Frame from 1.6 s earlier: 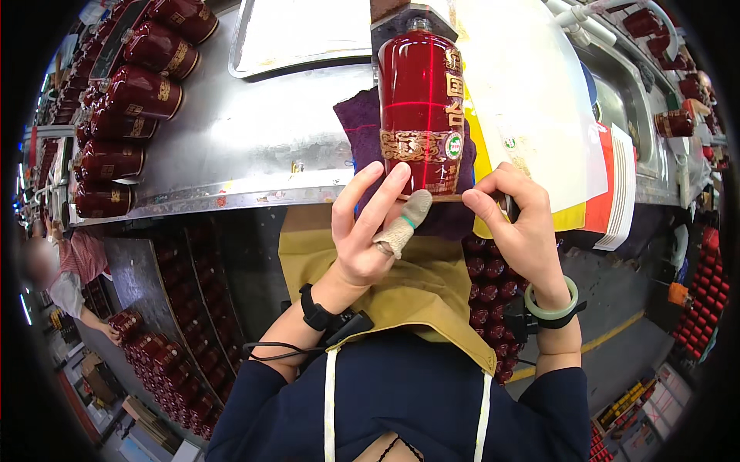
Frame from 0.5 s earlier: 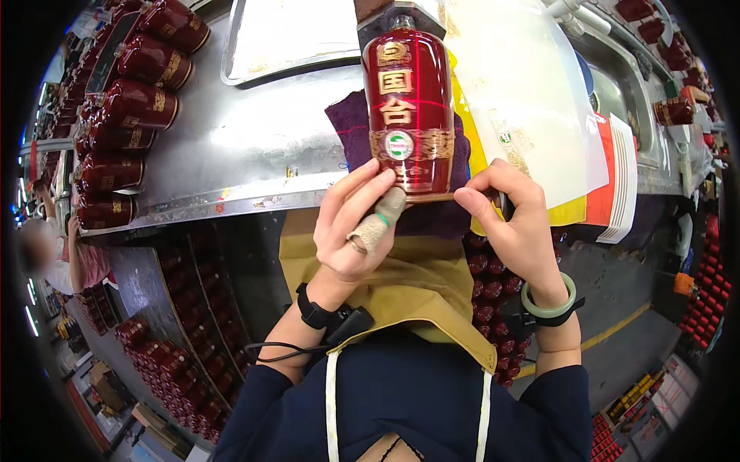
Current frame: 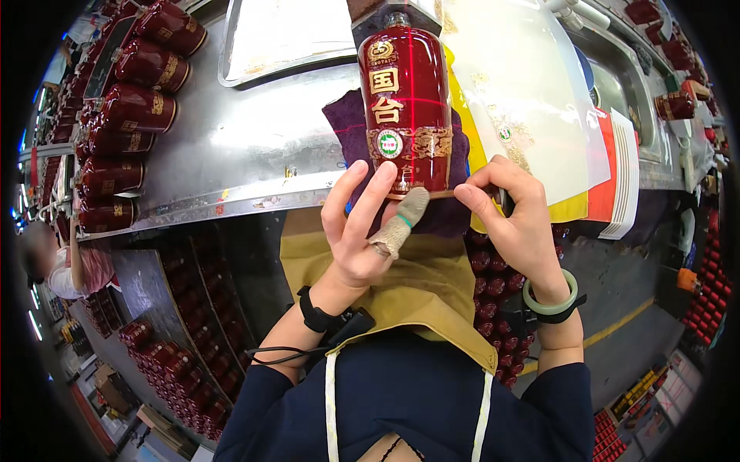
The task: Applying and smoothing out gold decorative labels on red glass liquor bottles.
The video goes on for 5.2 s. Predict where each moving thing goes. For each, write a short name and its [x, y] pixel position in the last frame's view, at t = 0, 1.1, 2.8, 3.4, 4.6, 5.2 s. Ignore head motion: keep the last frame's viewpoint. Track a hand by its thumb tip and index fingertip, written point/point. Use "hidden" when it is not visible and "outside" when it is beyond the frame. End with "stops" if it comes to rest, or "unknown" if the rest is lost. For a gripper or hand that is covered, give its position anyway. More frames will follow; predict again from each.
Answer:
dark green scraper: [504, 201] [499, 202] [496, 201] [496, 200] [477, 196] [467, 201]
left hand: [406, 199]/[404, 190] [395, 184]/[390, 191] [388, 183]/[381, 176] [403, 198]/[401, 187] [394, 198]/[391, 176] [406, 199]/[436, 181]
right hand: [458, 192]/[473, 195] [451, 191]/[466, 195] [447, 189]/[463, 193] [445, 190]/[463, 192] [439, 179]/[450, 191] [482, 185]/[479, 169]

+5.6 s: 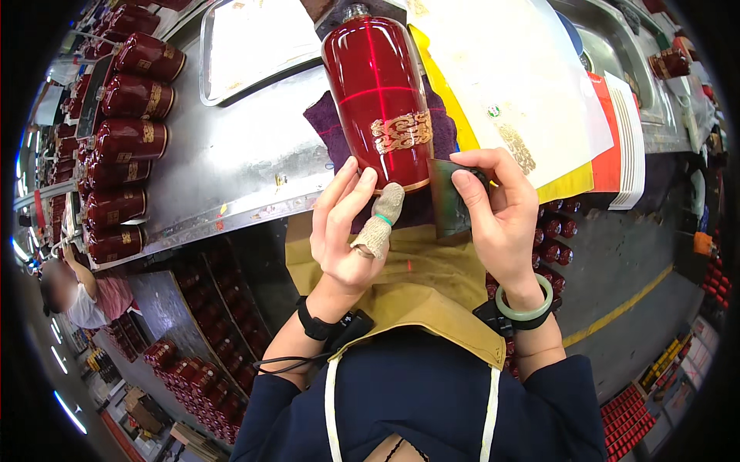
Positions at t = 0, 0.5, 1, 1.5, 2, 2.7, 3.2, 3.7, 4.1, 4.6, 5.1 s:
red glass bottle with gold labels: [379, 102] [380, 101] [382, 98] [384, 103] [382, 101] [381, 104] [383, 102] [390, 103] stops
dark green scraper: [451, 196] [455, 196] [423, 209] [443, 204] [450, 195] [450, 195] [440, 208] [471, 183] [490, 161] [480, 163] [485, 147]
square gold label: hidden hidden hidden hidden hidden hidden hidden hidden [232, 80] [259, 67] [312, 63]
left hand: [381, 195]/[382, 176] [396, 190]/[380, 172] [384, 180]/[376, 138] [386, 183]/[358, 139] [393, 184]/[341, 121] [397, 178]/[344, 125] [384, 182]/[347, 130] [388, 184]/[362, 131] [262, 107]/[234, 82] [276, 94]/[260, 60] [294, 75]/[280, 37]
right hand: [457, 174]/[457, 162] [463, 176]/[461, 161] [433, 185]/[433, 172] [454, 173]/[450, 161] [458, 169]/[455, 159] [464, 169]/[462, 161] [454, 177]/[452, 172] [488, 159]/[485, 155] [511, 135]/[504, 124] [498, 140]/[490, 131] [510, 127]/[496, 118]

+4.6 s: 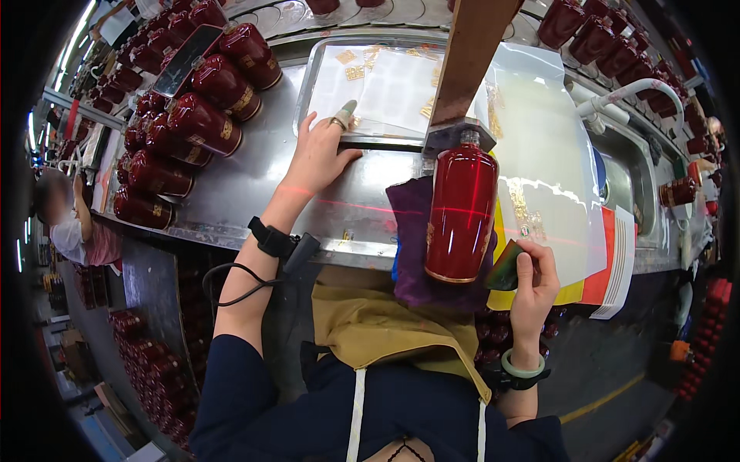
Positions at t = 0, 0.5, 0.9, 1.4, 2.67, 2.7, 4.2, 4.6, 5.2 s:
dark green scraper: [504, 267] [512, 257] [535, 234] [511, 216] [516, 221] [515, 221] [511, 211] [511, 205] [512, 205]
square gold label: [350, 122] [423, 161] [465, 208] [465, 208] [467, 203] stops
left hand: [354, 152]/[351, 115] [399, 159]/[405, 127] [460, 229]/[444, 171] [455, 201]/[434, 157] [418, 176]/[435, 162] [423, 178]/[438, 164] [456, 194]/[438, 162] unknown
right hand: [522, 253]/[518, 245] [533, 246]/[526, 237] [515, 219]/[512, 205] [474, 200]/[494, 167] [494, 193]/[495, 168] [493, 193]/[495, 168] [476, 195]/[491, 167] [479, 183]/[491, 166] [478, 185]/[491, 165]

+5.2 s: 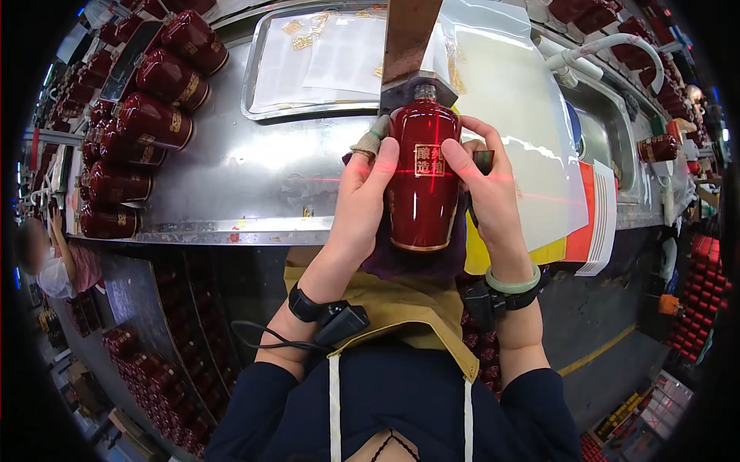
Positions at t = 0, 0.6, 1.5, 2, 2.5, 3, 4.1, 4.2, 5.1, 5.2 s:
dark green scraper: [482, 164] [484, 164] [456, 216] [447, 219] [446, 218] [445, 219] [479, 158] stops
left hand: [392, 139]/[397, 123] [415, 152]/[397, 121] [423, 163]/[395, 121] [423, 165]/[395, 125] [404, 153]/[395, 122] [382, 145]/[377, 119] [423, 161]/[397, 123] [420, 160]/[394, 122] [429, 167]/[398, 124] [433, 170]/[401, 126]
right hand: [442, 145]/[456, 124] [441, 146]/[456, 124] [459, 203]/[461, 181] [449, 202]/[453, 184] [447, 200]/[454, 185] [448, 200]/[455, 186] [440, 154]/[459, 149] stops

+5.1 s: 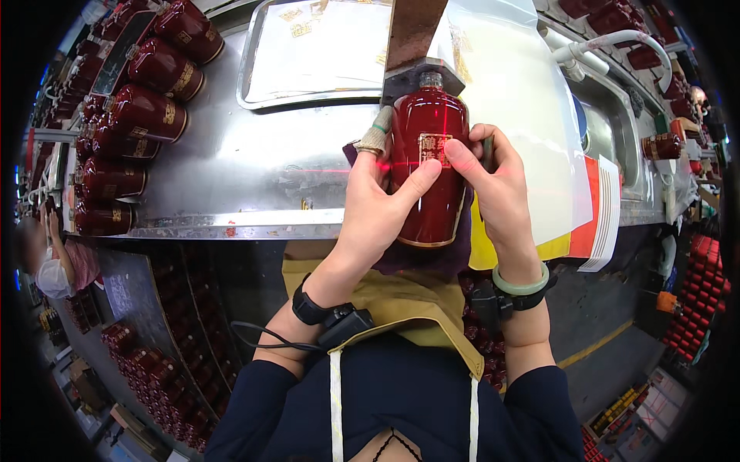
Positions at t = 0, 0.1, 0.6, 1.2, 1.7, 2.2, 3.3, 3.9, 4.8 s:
red glass bottle with gold labels: [430, 166] [430, 166] [431, 170] [430, 167] [430, 168] [429, 181] [440, 186] [130, 169] [127, 165]
dark green scraper: [487, 151] [486, 151] [426, 118] [456, 120] [477, 112] [397, 142] [497, 73] [567, 148] [542, 189]
left hand: [435, 159]/[401, 113] [438, 162]/[404, 116] [438, 163]/[412, 130] [361, 127]/[381, 106] [428, 151]/[393, 102] [293, 140]/[346, 111] [460, 159]/[442, 143] [147, 144]/[123, 164] outside
right hand: [448, 145]/[464, 139] [448, 145]/[462, 139] [445, 123]/[400, 80] [472, 126]/[471, 99] [480, 108]/[473, 79] [413, 144]/[409, 130] [501, 65]/[499, 19] [576, 142]/[583, 120] [553, 177]/[546, 167]

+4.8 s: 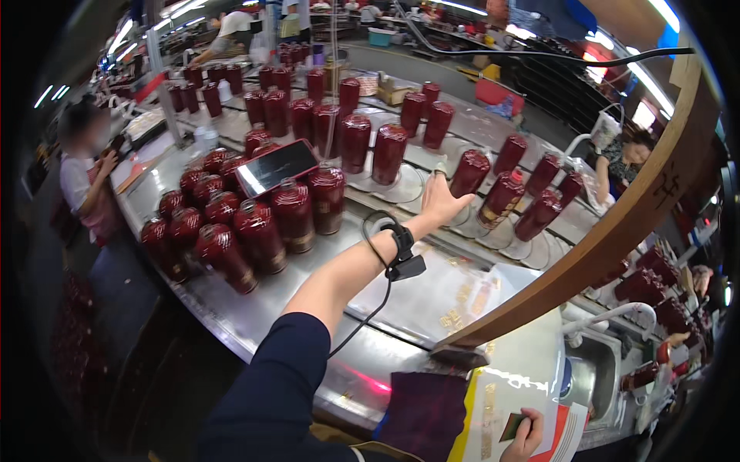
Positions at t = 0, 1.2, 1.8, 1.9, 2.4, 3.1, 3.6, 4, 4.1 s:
dark green scraper: [515, 426] [551, 261] [536, 211] [544, 217] [588, 263] [543, 410] [500, 421] [516, 433] [514, 437]
plain red glass bottle: [388, 154] [388, 154] [493, 205] [487, 212] [298, 288] [294, 313] stops
plain red glass bottle: [468, 174] [468, 174] [519, 220] [524, 226] [516, 278] [474, 403] [429, 413] [434, 443] [434, 446]
left hand: [472, 199]/[445, 168] [484, 180]/[464, 146] [501, 218]/[496, 189] [495, 227]/[489, 190] [316, 299]/[294, 258] [411, 417]/[392, 352] [445, 438]/[439, 385] outside/[460, 420] outside/[460, 424]
right hand: [526, 419]/[524, 411] [543, 255]/[546, 241] [524, 213]/[542, 195] [527, 220]/[547, 205] [564, 268]/[585, 245] [494, 428]/[526, 398] [488, 415]/[489, 399] [491, 429]/[502, 421] [500, 429]/[502, 420]

